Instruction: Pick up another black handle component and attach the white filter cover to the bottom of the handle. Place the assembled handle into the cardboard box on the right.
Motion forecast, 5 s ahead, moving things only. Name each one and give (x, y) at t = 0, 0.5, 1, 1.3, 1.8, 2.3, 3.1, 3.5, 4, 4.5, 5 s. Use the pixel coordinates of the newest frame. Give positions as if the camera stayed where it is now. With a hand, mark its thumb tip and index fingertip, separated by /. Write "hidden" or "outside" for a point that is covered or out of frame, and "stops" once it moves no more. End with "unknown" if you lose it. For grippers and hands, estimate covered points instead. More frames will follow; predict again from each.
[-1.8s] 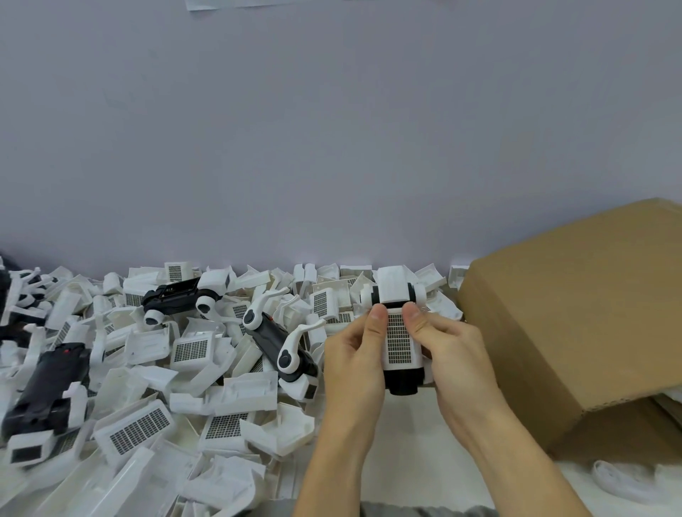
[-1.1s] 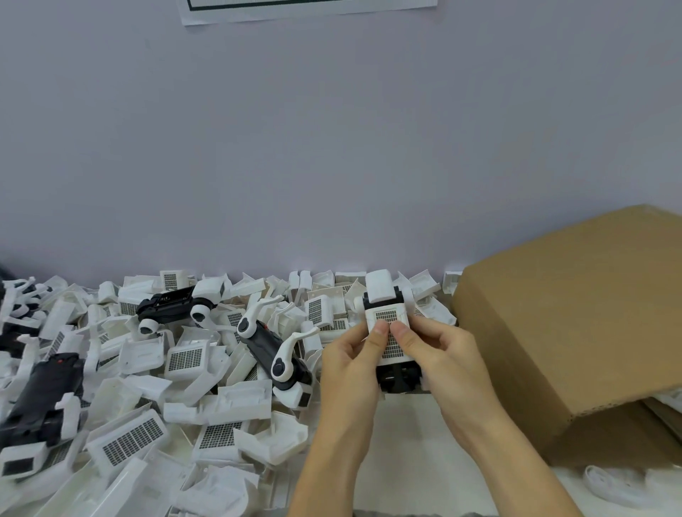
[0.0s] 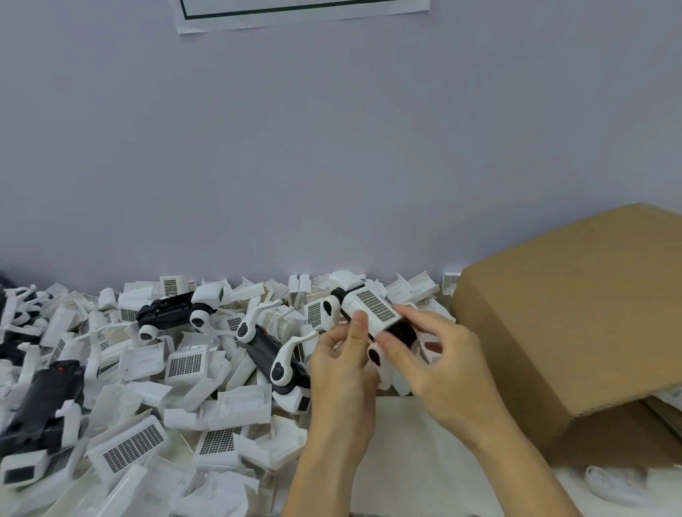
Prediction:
black and white robot dog toy with cover: (375, 316) (411, 302) (415, 323) (408, 331) (419, 315) (405, 323) (400, 344) (583, 201) hidden hidden hidden
black and white robot dog toy body: (174, 310) (174, 310) (174, 310) (174, 310) (174, 310) (174, 310) (174, 310) (174, 310) (174, 310) (172, 312) (208, 261)
left hand: (364, 311)/(367, 320) (336, 312)/(347, 318) (358, 313)/(358, 291) (387, 321)/(375, 296) (367, 318)/(371, 291) (360, 314)/(370, 295) (352, 306)/(372, 302) (399, 335)/(395, 332) (389, 306)/(412, 310) (176, 295)/(194, 269) (204, 276)/(194, 250)
right hand: (376, 334)/(381, 307) (438, 306)/(432, 294) (459, 309)/(426, 311) (445, 311)/(406, 318) (471, 309)/(451, 294) (438, 332)/(426, 297) (411, 360)/(401, 359) (582, 214)/(573, 205) (454, 310)/(437, 299) (427, 355)/(407, 344) (420, 353)/(400, 345)

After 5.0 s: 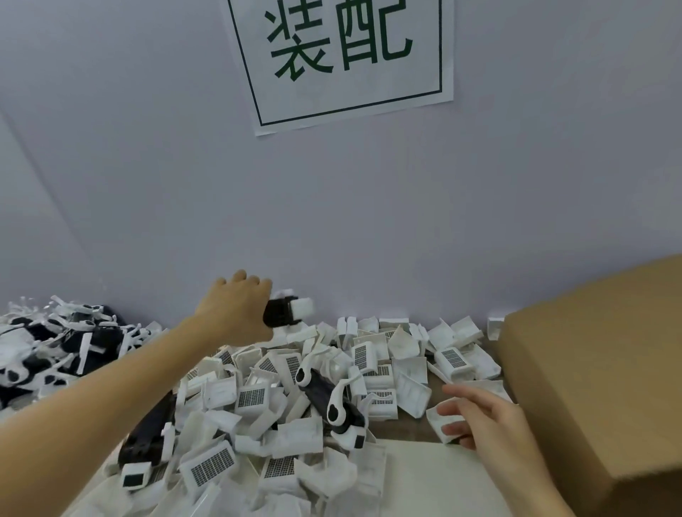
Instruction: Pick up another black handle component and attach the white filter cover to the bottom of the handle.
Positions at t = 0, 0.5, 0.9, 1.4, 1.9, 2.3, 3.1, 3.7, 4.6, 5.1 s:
black and white robot dog toy body: (273, 312) (395, 364) (411, 370) (416, 373) (424, 368) (464, 390) (431, 366) (403, 360) (410, 375) (409, 377)
left hand: (268, 322)/(261, 301) (419, 333)/(428, 359) (417, 360)/(425, 361) (417, 362)/(429, 367) (432, 382)/(439, 361) (447, 409)/(467, 386) (423, 353)/(440, 357) (386, 344)/(420, 343) (402, 346)/(418, 346) (401, 350)/(415, 349)
right hand: (459, 402)/(439, 392) (465, 399)/(445, 389) (438, 397)/(429, 373) (406, 412)/(424, 379) (445, 398)/(451, 347) (443, 382)/(467, 351) (474, 360)/(477, 337) (491, 371)/(467, 358) (420, 404)/(412, 362) (424, 414)/(408, 374)

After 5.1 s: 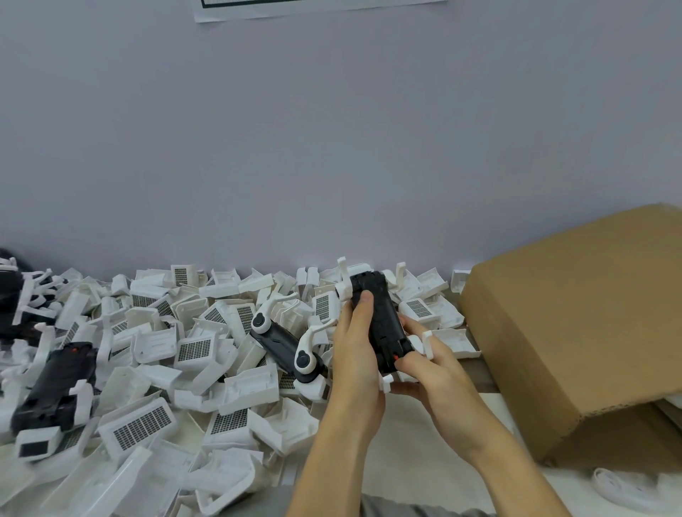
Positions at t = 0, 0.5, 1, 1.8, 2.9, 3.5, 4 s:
left hand: (370, 295)/(384, 295) (372, 294)/(387, 296) (373, 295)/(386, 295) (374, 295)/(387, 295) (375, 296)/(389, 296) (369, 303)/(386, 302) (395, 293)/(390, 304)
right hand: (392, 360)/(378, 318) (389, 353)/(379, 315) (390, 363)/(375, 316) (393, 363)/(376, 315) (394, 366)/(378, 316) (423, 331)/(414, 294) (411, 320)/(403, 304)

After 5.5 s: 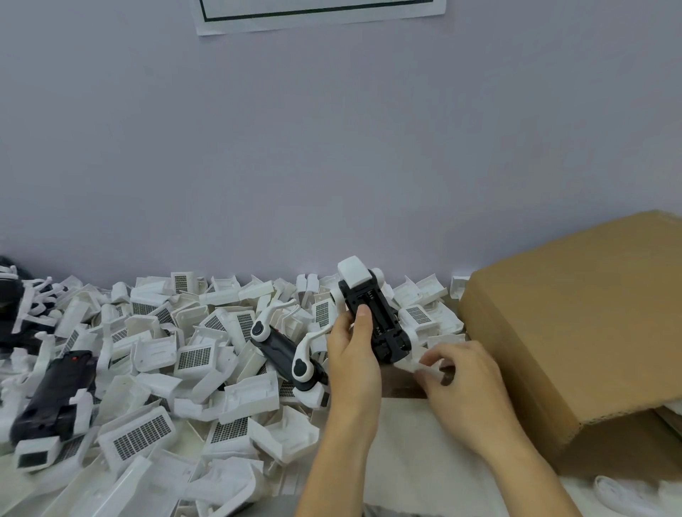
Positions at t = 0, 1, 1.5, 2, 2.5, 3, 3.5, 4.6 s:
black and white robot dog toy body: (375, 314) (397, 322) (414, 329) (417, 332) (413, 332) (406, 333) (419, 346) (418, 335)
white grille cover: (424, 362) (438, 336) (427, 333) (425, 332) (419, 333) (407, 335) (419, 347) (419, 333)
left hand: (363, 303)/(382, 301) (394, 322)/(405, 300) (402, 321)/(427, 309) (402, 316)/(425, 305) (402, 314)/(431, 306) (396, 305)/(417, 319) (409, 307)/(429, 348) (407, 311)/(433, 328)
right hand: (414, 372)/(414, 368) (429, 333)/(455, 300) (413, 326)/(436, 299) (410, 327)/(430, 303) (403, 327)/(429, 304) (427, 316)/(407, 322) (423, 307)/(396, 321) (426, 311)/(398, 324)

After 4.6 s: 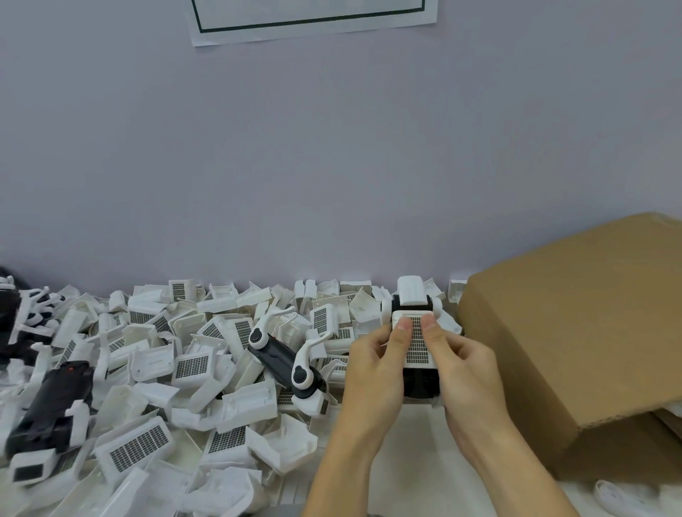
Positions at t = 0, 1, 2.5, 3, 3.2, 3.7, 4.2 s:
black and white robot dog toy body: (416, 340) (416, 339) (401, 314) (427, 317) (422, 321) (423, 326) (431, 333)
white grille cover: (416, 339) (416, 335) (401, 305) (435, 301) (431, 305) (431, 319) (455, 325)
left hand: (404, 316)/(430, 333) (411, 331)/(430, 320) (388, 311)/(416, 316) (389, 306)/(365, 278) (394, 306)/(380, 280) (373, 302)/(363, 292) (407, 319)/(397, 302)
right hand: (423, 316)/(396, 329) (425, 327)/(404, 318) (392, 343)/(422, 292) (469, 312)/(444, 323) (466, 312)/(433, 326) (459, 332)/(441, 314) (460, 340)/(430, 332)

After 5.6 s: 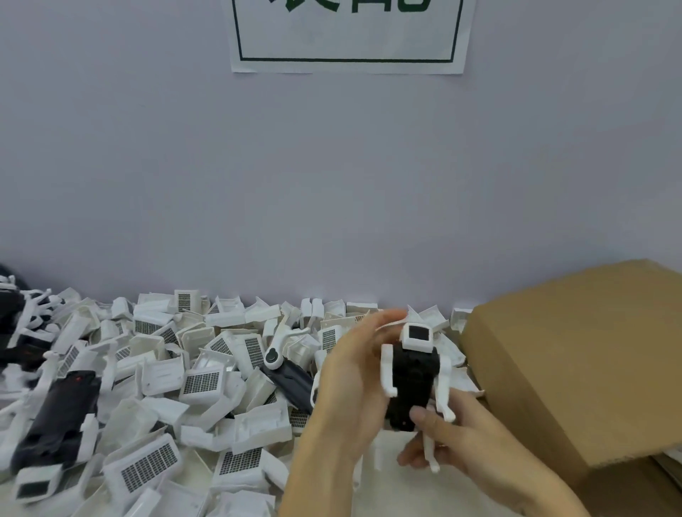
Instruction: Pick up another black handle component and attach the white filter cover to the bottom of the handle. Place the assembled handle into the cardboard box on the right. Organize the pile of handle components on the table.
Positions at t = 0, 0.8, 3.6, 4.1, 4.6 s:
black and white robot dog toy body: (412, 378) (501, 303) hidden hidden hidden
left hand: (384, 318)/(411, 318) (391, 335)/(416, 345) unknown
right hand: (405, 405)/(396, 395) (500, 306)/(479, 315) unknown

